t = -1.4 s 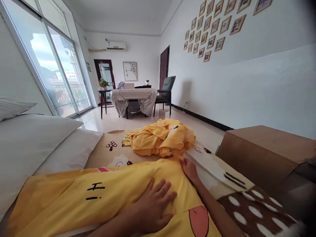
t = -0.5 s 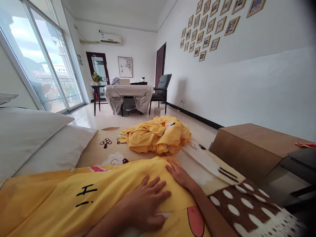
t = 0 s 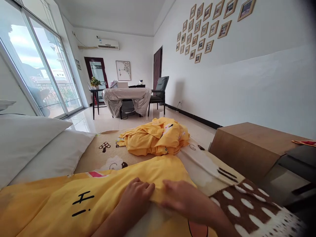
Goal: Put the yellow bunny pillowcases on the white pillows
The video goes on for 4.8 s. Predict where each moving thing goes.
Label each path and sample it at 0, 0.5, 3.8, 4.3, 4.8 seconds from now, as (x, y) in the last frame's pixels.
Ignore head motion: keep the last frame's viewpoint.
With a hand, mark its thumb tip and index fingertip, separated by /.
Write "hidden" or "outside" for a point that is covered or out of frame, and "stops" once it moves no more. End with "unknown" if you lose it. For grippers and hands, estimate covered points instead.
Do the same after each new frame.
yellow bunny pillowcase: (106, 201) (111, 197) (121, 191) stops
white pillow: (148, 221) (132, 218) hidden (104, 232) (104, 233)
left hand: (144, 194)/(152, 194) (170, 225)/(164, 234) unknown
right hand: (163, 195)/(165, 190) (176, 194)/(168, 191) (181, 176)/(172, 173) (175, 175)/(165, 164) (176, 175)/(167, 166)

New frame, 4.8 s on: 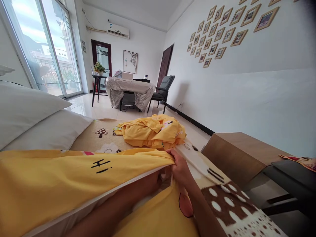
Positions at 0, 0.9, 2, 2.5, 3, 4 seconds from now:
white pillow: (94, 207) (85, 216) (93, 209) (95, 207) (96, 206) (98, 204)
left hand: (162, 176)/(167, 166) (168, 183)/(172, 180) (168, 180)/(174, 167) (174, 184)/(175, 174) (163, 178)/(171, 164) (161, 177)/(168, 161)

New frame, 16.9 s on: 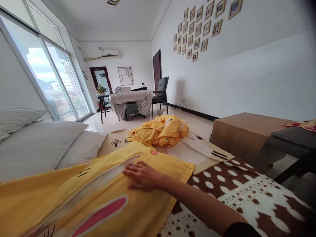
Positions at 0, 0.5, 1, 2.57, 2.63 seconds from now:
yellow bunny pillowcase: (96, 196) (102, 202) (106, 166) (117, 165) (117, 166)
white pillow: (96, 183) (101, 187) (106, 184) hidden (123, 188)
right hand: (129, 187)/(124, 171) (152, 185)/(156, 176) (158, 194)/(159, 180) (178, 169)/(173, 163) (181, 170)/(177, 169)

